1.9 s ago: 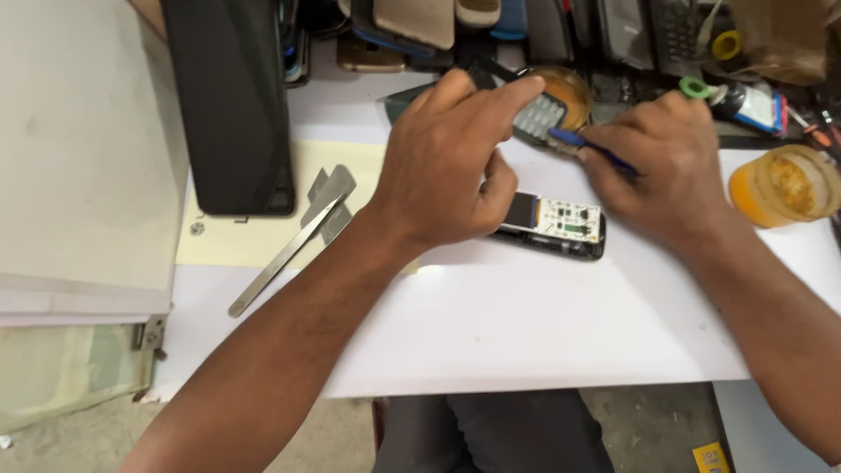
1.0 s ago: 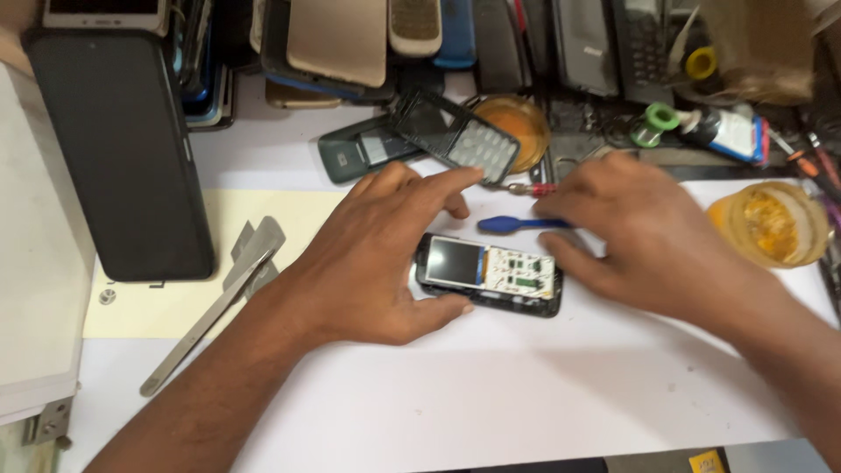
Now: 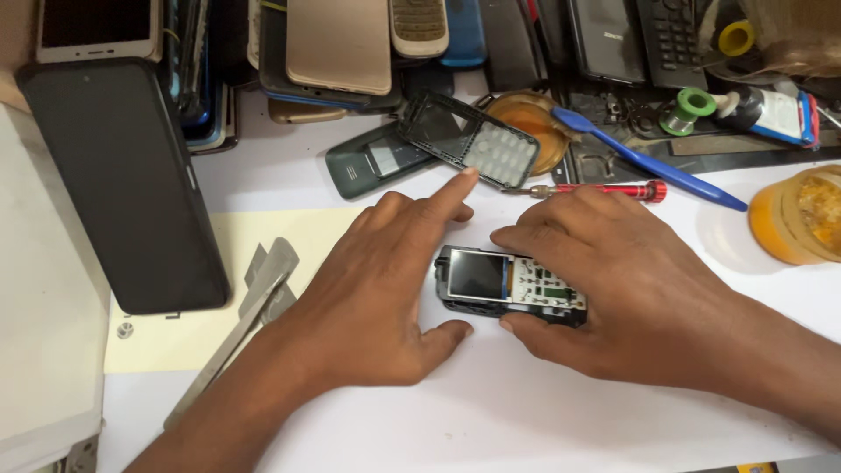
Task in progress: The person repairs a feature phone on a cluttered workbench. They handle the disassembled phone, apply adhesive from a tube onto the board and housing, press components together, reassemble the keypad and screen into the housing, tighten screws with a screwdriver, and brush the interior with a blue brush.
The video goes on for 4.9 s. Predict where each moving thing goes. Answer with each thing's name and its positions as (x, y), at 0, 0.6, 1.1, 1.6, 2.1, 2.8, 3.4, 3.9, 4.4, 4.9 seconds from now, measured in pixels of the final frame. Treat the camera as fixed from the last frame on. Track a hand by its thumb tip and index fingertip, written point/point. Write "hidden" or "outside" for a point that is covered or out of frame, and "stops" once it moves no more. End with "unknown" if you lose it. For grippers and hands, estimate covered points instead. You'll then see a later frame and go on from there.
phone circuit board with screen: (513, 280) (517, 282) (567, 228) (537, 247) (496, 212) (491, 217) (482, 230) (479, 231) (493, 230) (502, 218)
left hand: (462, 334)/(465, 164) (456, 324)/(461, 176) (469, 304)/(441, 162) (484, 261)/(492, 232) (436, 223)/(447, 193) (454, 234)/(453, 192) (454, 262)/(450, 178) (449, 259)/(447, 172) (447, 252)/(448, 178) (435, 214)/(439, 210)
right hand: (519, 329)/(507, 243) (512, 314)/(498, 260) (557, 263)/(556, 196) (532, 292)/(530, 207) (574, 242)/(567, 216) (571, 224)/(566, 187) (544, 265)/(542, 182) (535, 281)/(536, 190) (550, 255)/(545, 210) (530, 281)/(537, 185)

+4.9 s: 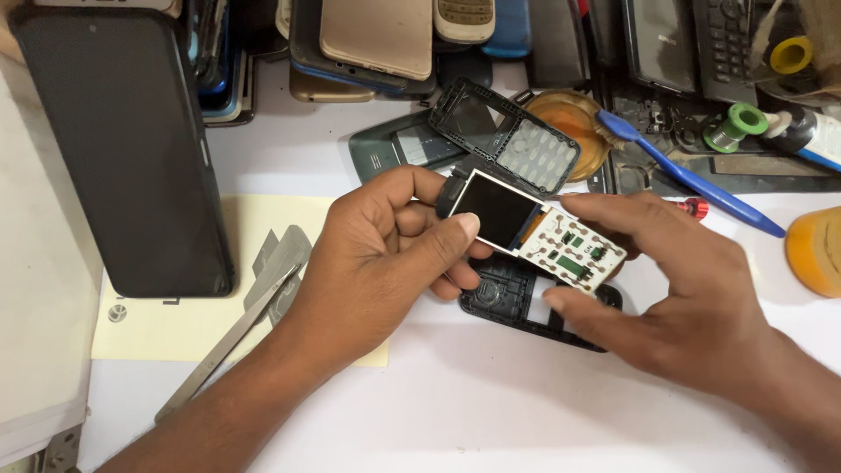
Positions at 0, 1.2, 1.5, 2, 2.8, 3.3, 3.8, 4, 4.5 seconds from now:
phone circuit board with screen: (532, 229) (566, 257) (584, 258) (549, 290) (535, 290) (531, 290) (524, 293) (524, 286) (495, 255)
black phone back housing: (536, 302) (536, 302) (536, 302) (503, 306) (500, 307) (504, 310) (512, 316) (517, 314) (493, 280)
left hand: (464, 220)/(466, 215) (505, 280)/(512, 259) (465, 272)/(470, 228) (452, 303)/(494, 194) (457, 304)/(498, 193) (459, 304)/(495, 194) (444, 302)/(485, 196) (440, 302)/(480, 196) (442, 290)/(454, 178)
right hand: (554, 297)/(572, 197) (552, 286)/(560, 209) (574, 290)/(574, 230) (546, 322)/(533, 254) (535, 319)/(516, 248) (535, 315)/(522, 250) (536, 326)/(523, 249) (549, 333)/(534, 245) (602, 274)/(590, 200)

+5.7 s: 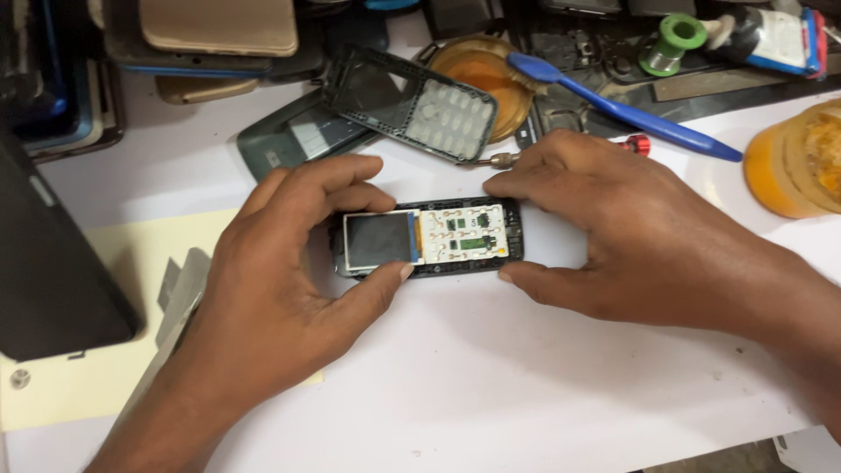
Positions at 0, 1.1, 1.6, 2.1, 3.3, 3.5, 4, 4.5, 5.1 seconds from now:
phone circuit board with screen: (420, 236) (436, 179) (442, 185) (440, 192) (449, 199) (451, 201) (460, 200) (454, 191) (472, 204)
black phone back housing: (427, 263) (409, 260) stops
left hand: (391, 276)/(367, 165) (361, 228)/(332, 184) (386, 248)/(367, 209) (359, 241)/(343, 221) (379, 248)/(350, 195) (375, 243)/(354, 190) (381, 235)/(382, 187) (367, 216)/(373, 176) (383, 242)/(391, 202)
right hand: (515, 281)/(499, 194) (536, 185)/(531, 183) (544, 196)/(538, 188) (535, 196)/(534, 187) (551, 202)/(545, 193) (555, 204)/(547, 196) (566, 206)/(554, 192) (557, 203)/(544, 187) (564, 214)/(539, 176)

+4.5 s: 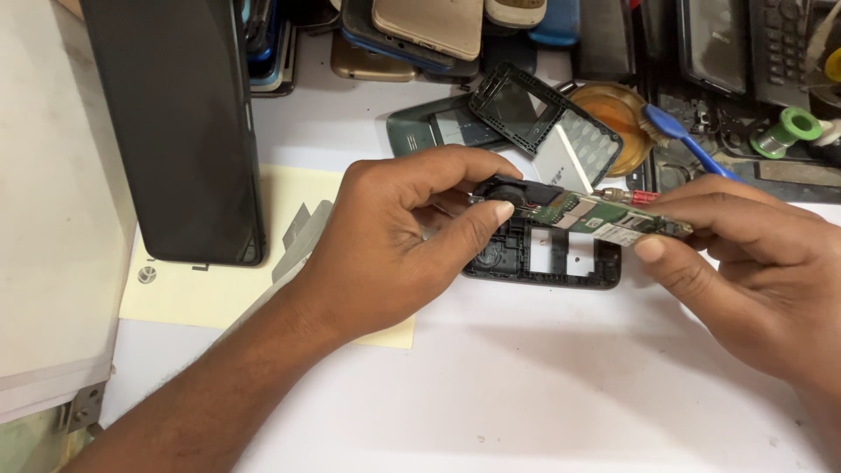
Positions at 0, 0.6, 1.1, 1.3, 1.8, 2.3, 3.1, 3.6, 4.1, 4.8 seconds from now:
phone circuit board with screen: (576, 212) (592, 226) (631, 266) (625, 265) (596, 255) (551, 259) (486, 236) (491, 229) (466, 219) (459, 191)
blue adhesive tube: outside outside outside outside outside outside outside outside outside (600, 252)
small white tube cap: (829, 130) (829, 130) (829, 130) (829, 130) (829, 130) (829, 130) (802, 132) (816, 126) (832, 99) (532, 226)
left hand: (502, 213)/(515, 181) (511, 238)/(537, 204) (536, 268)/(565, 233) (535, 262)/(569, 196) (531, 252)/(532, 222) (533, 288)/(535, 263) (480, 225)/(514, 218) (494, 203)/(529, 206) (491, 151)/(498, 218) (515, 227)/(502, 187)
right hand: (651, 247)/(636, 232) (656, 259)/(631, 221) (617, 292)/(606, 245) (615, 294)/(601, 238) (622, 276)/(591, 269) (589, 289)/(556, 276) (835, 178)/outside outside outside (630, 223)/(582, 219)

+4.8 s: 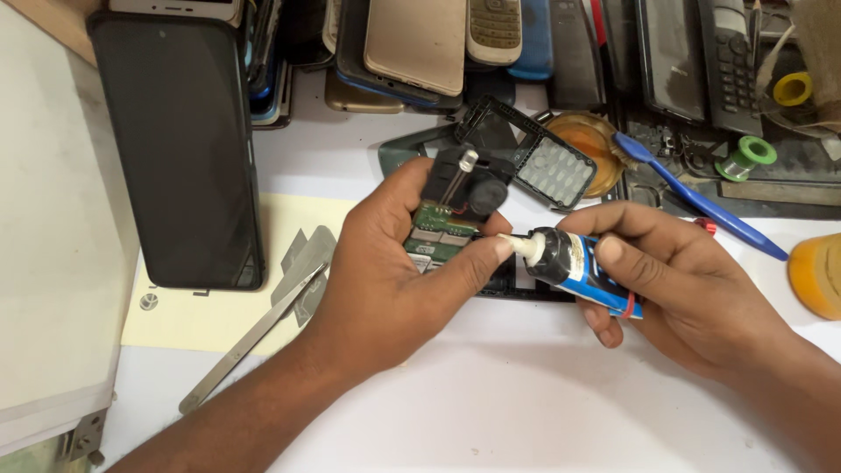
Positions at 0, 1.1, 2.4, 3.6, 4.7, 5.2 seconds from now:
phone circuit board with screen: (451, 217) (463, 242) (484, 267) stops
blue adhesive tube: (585, 269) (630, 223) (587, 297) (596, 275) (606, 253) (607, 250)
small white tube cap: (520, 244) (569, 170) (525, 286) (516, 261) (419, 201) hidden
left hand: (504, 250)/(491, 212) (456, 275)/(458, 215) (525, 270)/(495, 313) (523, 267)/(512, 264) (407, 157)/(405, 237) (440, 191)/(419, 204)
right hand: (610, 242)/(566, 238) (658, 213)/(626, 186) (604, 287)/(567, 262) (610, 264)/(583, 238) (624, 257)/(618, 220) (641, 243)/(617, 210)

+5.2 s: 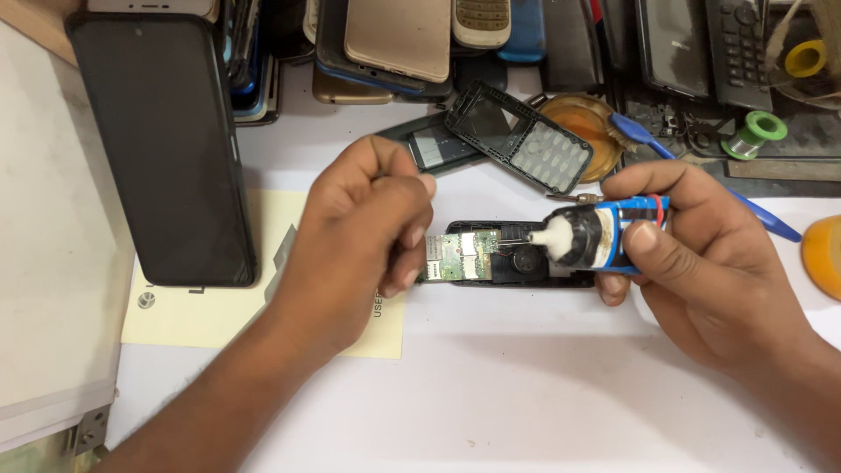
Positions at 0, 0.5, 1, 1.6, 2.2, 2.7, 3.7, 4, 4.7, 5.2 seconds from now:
phone circuit board with screen: (476, 255) (476, 255) (476, 255) (476, 255) (525, 255) (526, 255) (475, 262) stops
blue adhesive tube: (606, 235) (594, 243) (588, 251) (605, 228) (682, 154) (665, 196) (623, 226) stops
left hand: (428, 180)/(408, 194) (521, 263)/(512, 254) (483, 246)/(475, 271) (414, 158)/(400, 148) (532, 281)/(509, 253) (529, 286)/(495, 279) (483, 283)/(477, 261) (482, 282)/(476, 263) stops
right hand: (640, 228)/(616, 194) (629, 231)/(600, 203) (625, 245)/(599, 214) (642, 222)/(620, 189) (731, 145)/(691, 156) (688, 194)/(661, 183) (625, 229)/(628, 216) (622, 227)/(627, 215) stops

